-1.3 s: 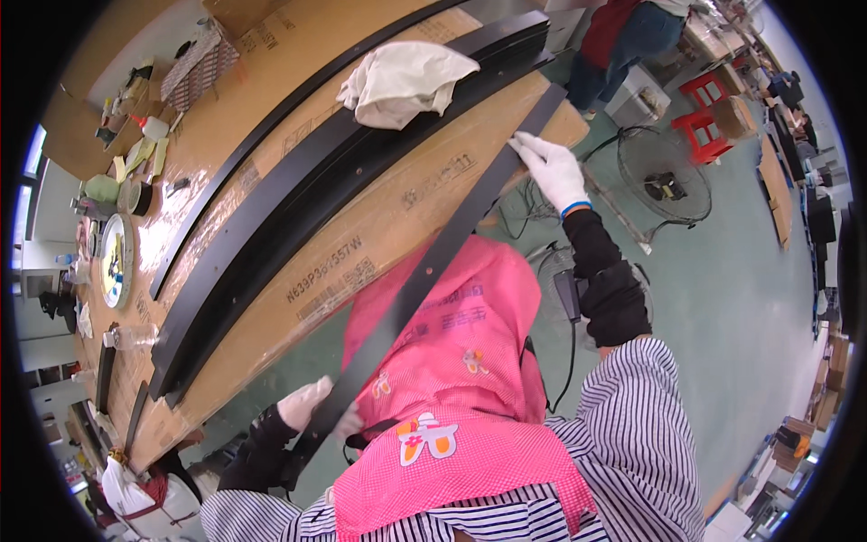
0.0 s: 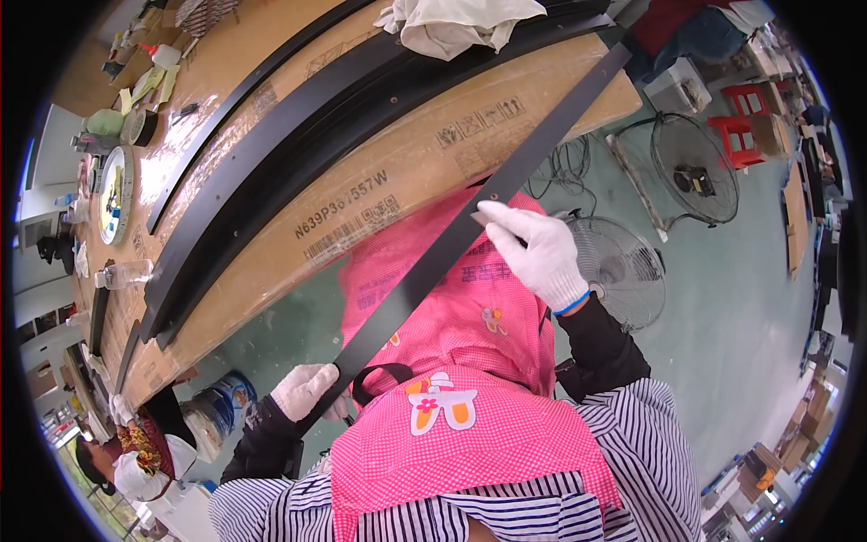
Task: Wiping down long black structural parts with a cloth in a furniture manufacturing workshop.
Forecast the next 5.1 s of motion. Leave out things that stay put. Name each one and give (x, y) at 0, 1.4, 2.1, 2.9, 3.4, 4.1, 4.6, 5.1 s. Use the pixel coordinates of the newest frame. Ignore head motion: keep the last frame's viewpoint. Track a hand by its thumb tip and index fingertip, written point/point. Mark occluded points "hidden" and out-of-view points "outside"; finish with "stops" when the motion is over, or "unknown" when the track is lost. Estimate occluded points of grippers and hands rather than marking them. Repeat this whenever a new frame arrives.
long black strip with holes: (447, 251) (451, 249) (463, 234) (492, 198) (498, 171) (335, 160) (351, 153) (354, 157)
small thin scraper blade: (481, 217) (504, 198) hidden hidden (458, 216) (360, 170) (379, 46) (374, 58)
left hand: (329, 362)/(344, 394) (333, 367)/(345, 397) (337, 360)/(350, 392) (373, 351)/(372, 366) (392, 354)/(389, 360) (357, 392)/(355, 400) (354, 385)/(376, 399) (355, 388)/(376, 402)
right hand: (494, 228)/(487, 206) (508, 213)/(504, 191) (520, 167)/(518, 152) (485, 245)/(480, 227) (460, 225)/(452, 229) (338, 139)/(347, 152) (379, 48)/(383, 41) (379, 61)/(378, 52)

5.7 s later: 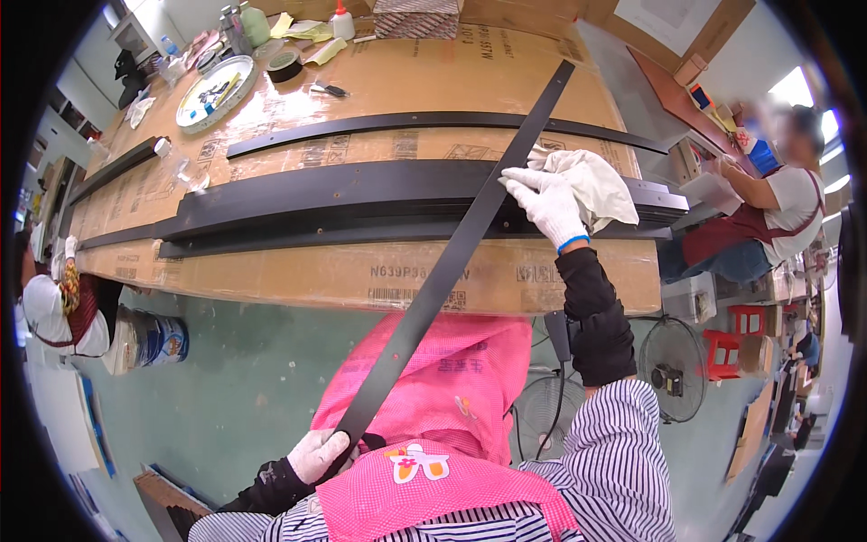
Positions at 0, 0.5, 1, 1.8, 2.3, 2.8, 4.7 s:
long black strip with holes: (455, 257) (460, 265) (456, 266) (458, 268) (457, 280) (473, 323) (435, 355)
white wiping cloth: (593, 187) (593, 187) (593, 187) (527, 160) (506, 170) (450, 352) (565, 303)
left hand: (346, 434)/(354, 455) (363, 452)/(370, 468) (348, 443)/(356, 462) (336, 440)/(338, 457) (340, 436)/(341, 454) (304, 475)/(303, 463) (238, 435)/(237, 423)
right hand: (509, 186)/(508, 177) (506, 191)/(504, 181) (514, 189)/(513, 178) (518, 174)/(520, 166) (510, 169)/(510, 162) (467, 353)/(460, 327) (549, 302)/(548, 303)

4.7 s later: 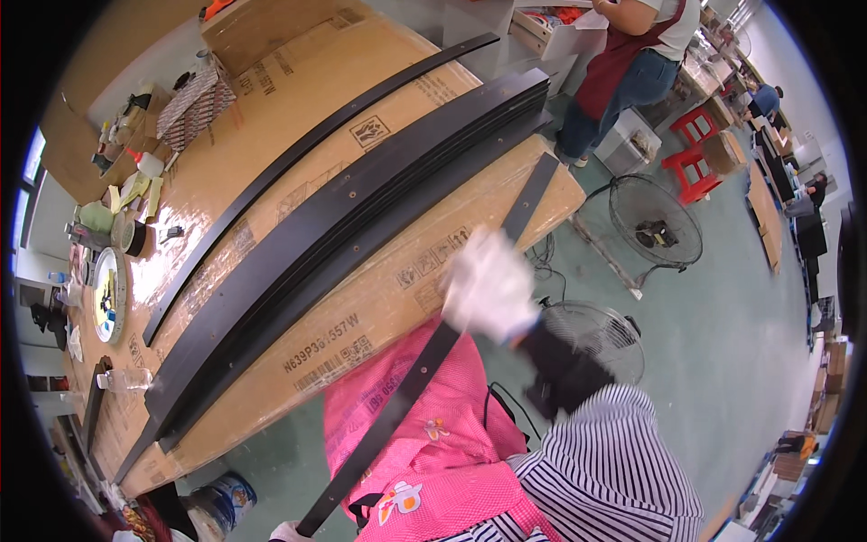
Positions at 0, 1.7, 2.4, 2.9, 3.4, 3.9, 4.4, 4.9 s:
long black strip with holes: (424, 369) (402, 374) (379, 402) (403, 387) (400, 393) (432, 361) (434, 369) (430, 409)
white wiping cloth: (480, 271) (507, 269) (404, 382) (477, 284) (297, 424) (289, 255) (338, 343) (338, 343)
small thin scraper blade: hidden hidden hidden hidden hidden hidden (467, 342) (437, 404)
left hand: (315, 537)/(309, 527) (310, 502)/(301, 484) (326, 482)/(315, 462) (338, 477)/(327, 458) (338, 483)/(330, 462) (366, 467)/(356, 455) (386, 455)/(375, 440) (410, 466)/(392, 451)
right hand: (462, 282)/(463, 283) (461, 275)/(461, 266) (382, 382)/(373, 375) (486, 270)/(492, 257) (312, 416)/(303, 397) (348, 158)/(359, 151) (474, 348)/(471, 330) (448, 411)/(437, 396)

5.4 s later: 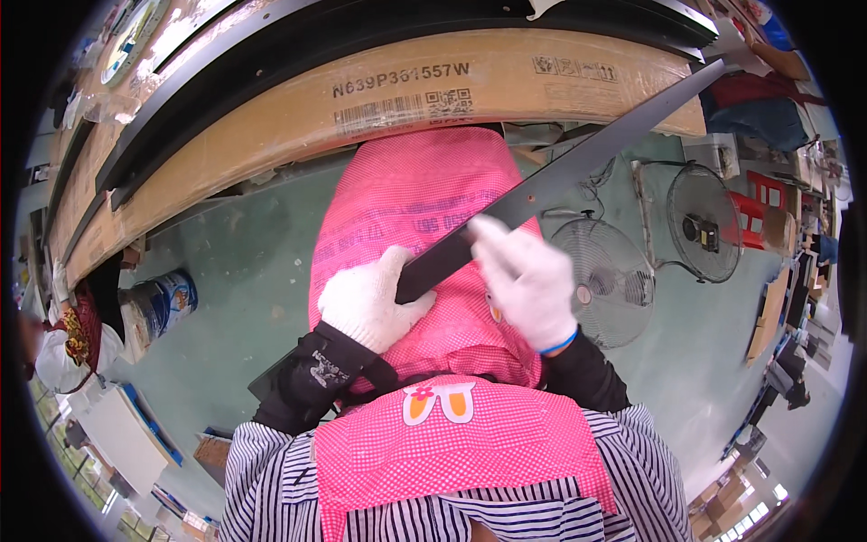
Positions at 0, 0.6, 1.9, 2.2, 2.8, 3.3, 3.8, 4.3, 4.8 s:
long black strip with holes: (461, 244) (465, 244) (482, 211) (497, 194) (535, 165) (553, 170) (526, 181) (535, 168) (535, 168)
small thin scraper blade: (469, 234) (486, 222) hidden hidden hidden (608, 132) (530, 172) (498, 197) (464, 224)
left hand: (430, 296)/(408, 262) (437, 292)/(405, 239) (307, 344)/(259, 284) (307, 333)/(264, 275) (313, 339)/(270, 280) (369, 302)/(338, 223) (369, 301)/(314, 225) (393, 271)/(347, 191) (392, 272)/(342, 193)
right hand: (489, 245)/(487, 216) (495, 235)/(495, 208) (447, 260)/(432, 238) (462, 249)/(458, 220) (524, 183)/(528, 161) (612, 138)/(614, 127) (534, 181)/(535, 154) (448, 274)/(437, 246) (481, 240)/(473, 210)

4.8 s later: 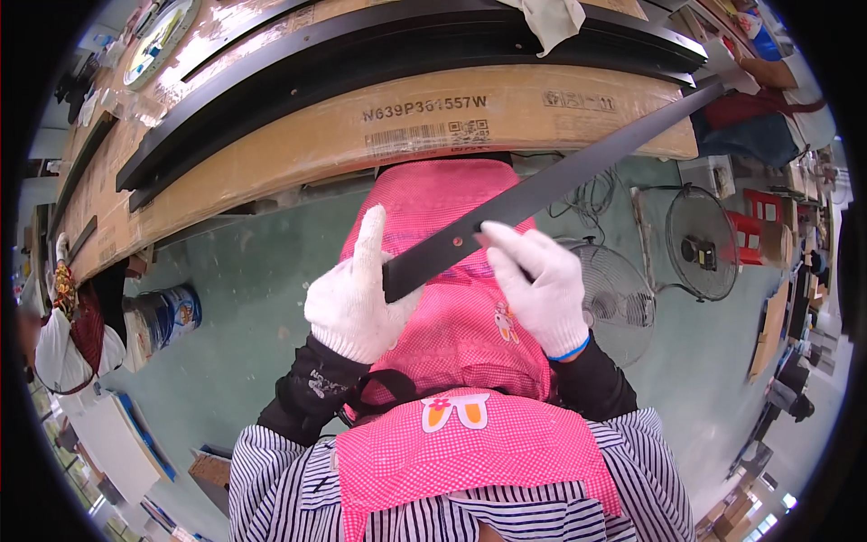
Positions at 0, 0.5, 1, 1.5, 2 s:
small thin scraper blade: (482, 238) (493, 235) (496, 236) (484, 242) (582, 154)
left hand: (414, 283)/(374, 206) (413, 284)/(372, 205) (413, 290)/(373, 211) (414, 288)/(374, 209) (366, 308)/(332, 231)
right hand: (498, 253)/(491, 226) (507, 248)/(502, 222) (505, 251)/(501, 224) (502, 253)/(497, 228) (589, 161)/(587, 143)

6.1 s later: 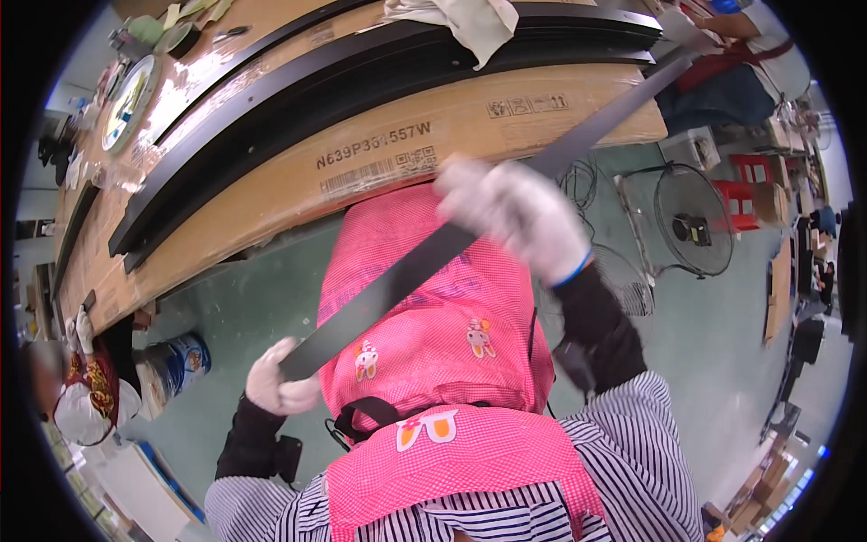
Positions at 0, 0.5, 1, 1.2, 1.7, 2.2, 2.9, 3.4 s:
long black strip with holes: (467, 225) (505, 208) (506, 192) (481, 225) (429, 264) (431, 254) (346, 294) (407, 265)
left hand: (290, 337)/(311, 363) (367, 324)/(357, 312) (454, 259)/(444, 218) (376, 334)/(363, 297) (422, 279)/(419, 257) (450, 251)/(441, 236) (367, 296)/(355, 283) (420, 286)/(416, 232)
right hand: (510, 189)/(473, 175) (633, 114)/(618, 110) (486, 190)/(473, 194) (556, 158)/(537, 151) unknown

